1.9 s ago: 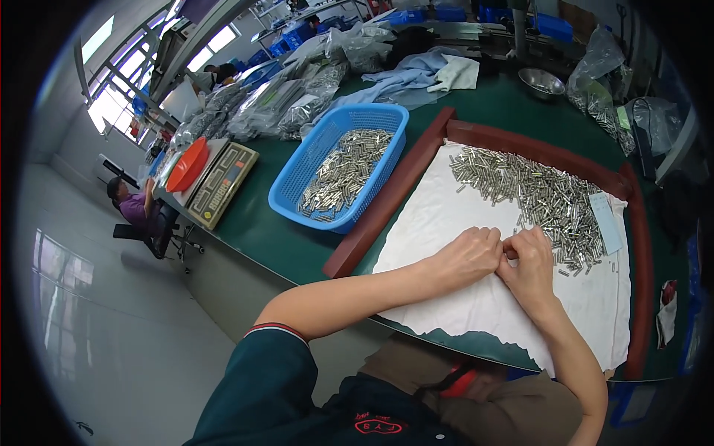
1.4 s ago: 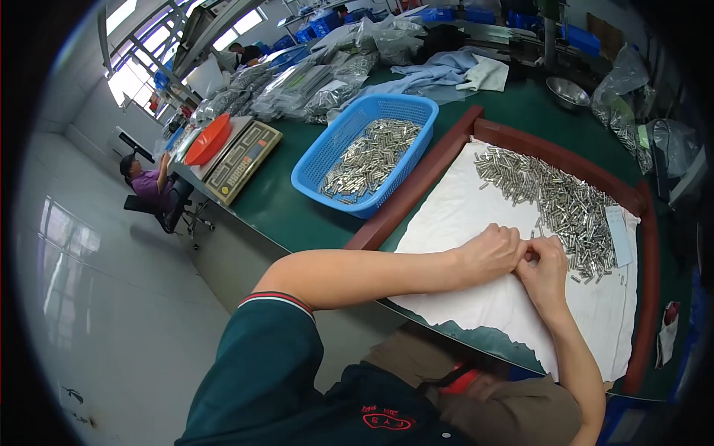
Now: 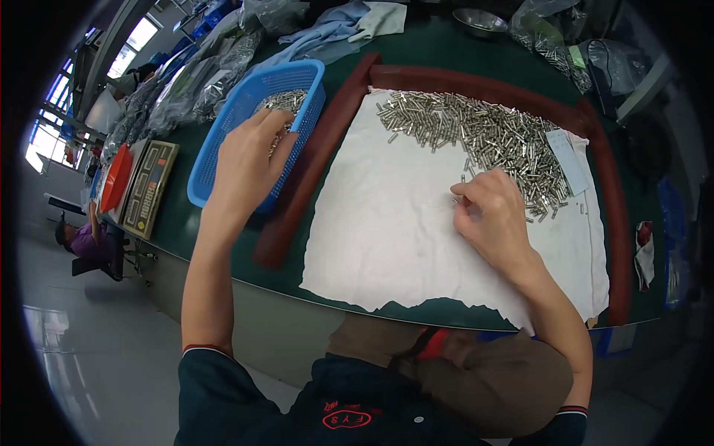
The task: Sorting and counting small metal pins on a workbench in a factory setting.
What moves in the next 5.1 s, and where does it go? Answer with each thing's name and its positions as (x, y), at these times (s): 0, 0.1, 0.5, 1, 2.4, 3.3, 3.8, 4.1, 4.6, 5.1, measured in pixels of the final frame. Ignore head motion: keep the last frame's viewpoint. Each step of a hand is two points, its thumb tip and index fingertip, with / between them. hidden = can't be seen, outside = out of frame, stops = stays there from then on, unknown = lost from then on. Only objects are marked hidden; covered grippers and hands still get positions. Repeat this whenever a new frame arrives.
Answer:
left hand: (286, 137)/(285, 122) (323, 144)/(323, 131) (424, 144)/(418, 136) (421, 177)/(427, 168) (412, 191)/(426, 180) (400, 187)/(414, 174) (416, 200)/(427, 191) (415, 200)/(426, 192) (406, 188)/(415, 183) (407, 185)/(418, 178)
right hand: (462, 205)/(456, 199) (469, 197)/(464, 190) (459, 185)/(464, 182) (437, 196)/(436, 190) (456, 202)/(458, 199) (414, 266)/(445, 185) (452, 223)/(460, 203) (449, 217)/(458, 214) (436, 212)/(456, 216) (452, 180)/(463, 186)

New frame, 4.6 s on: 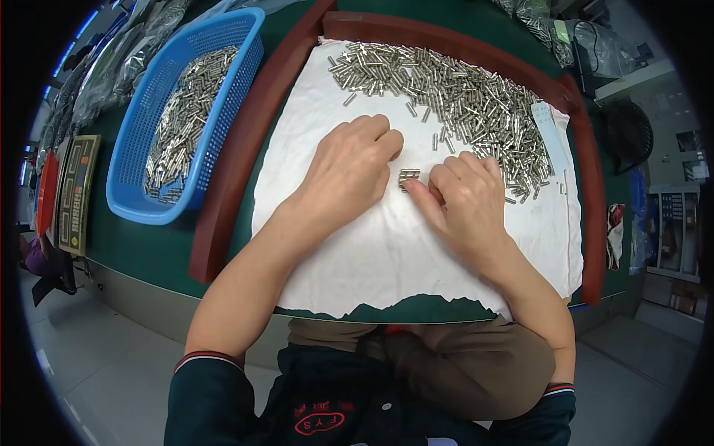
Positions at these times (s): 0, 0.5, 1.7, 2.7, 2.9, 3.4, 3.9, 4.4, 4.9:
small bunch of metal pins: (408, 178) (407, 162) (409, 162) (411, 173) (409, 176) (411, 185) (410, 192) stops
left hand: (371, 161)/(383, 156) (372, 158)/(387, 149) (384, 162)/(399, 148) (386, 166)/(397, 156) (374, 157)/(389, 149) unknown
right hand: (407, 190)/(431, 194) (428, 153)/(441, 160) (432, 166)/(428, 161) (431, 169)/(424, 162) (426, 182)/(414, 171) (432, 187)/(418, 178) (432, 198)/(413, 190) (416, 215)/(382, 202) (438, 192)/(433, 190)

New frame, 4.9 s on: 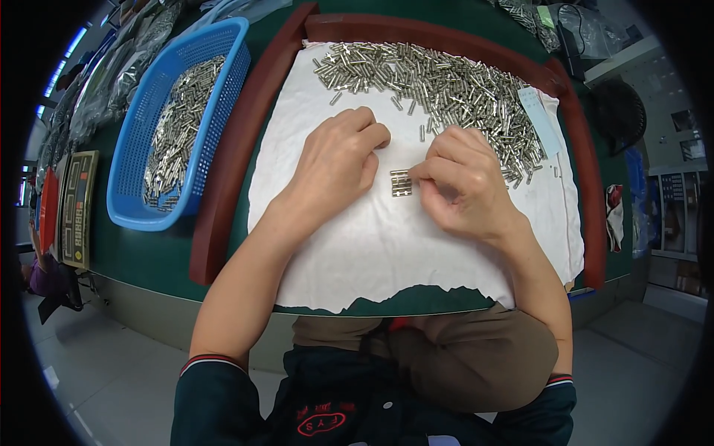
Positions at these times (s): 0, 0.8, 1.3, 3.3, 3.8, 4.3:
small bunch of metal pins: (400, 183) (397, 173) (396, 164) (398, 180) (398, 176) (397, 163)
right hand: (427, 182)/(420, 180) (416, 192)/(412, 188) (417, 195)/(409, 189) (419, 189)/(409, 182) (419, 202)/(426, 200) (432, 169)/(426, 166)

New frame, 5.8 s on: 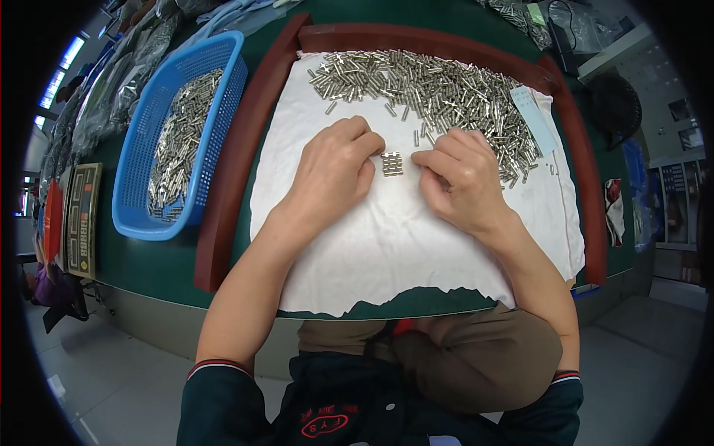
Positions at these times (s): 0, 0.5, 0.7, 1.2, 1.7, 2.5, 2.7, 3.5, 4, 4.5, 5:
small bunch of metal pins: (392, 164) (393, 165) (393, 166) hidden hidden hidden hidden (294, 108) hidden hidden hidden
left hand: (356, 158)/(371, 150) (382, 178)/(387, 153) (382, 177)/(385, 156) (371, 169)/(371, 163) (370, 166)/(370, 163) (373, 163)/(367, 162) (371, 155)/(365, 154) (287, 97)/(291, 112) (191, 92)/(190, 77) (395, 134)/(413, 115) (383, 172)/(389, 158)
right hand: (425, 171)/(420, 167) (422, 166)/(415, 159) (418, 164)/(410, 158) (419, 155)/(413, 151) (420, 154)/(414, 151) (413, 163)/(407, 159) (415, 156)/(409, 153) (427, 151)/(417, 147) (436, 152)/(427, 147) (453, 136)/(450, 130) (419, 163)/(413, 158)

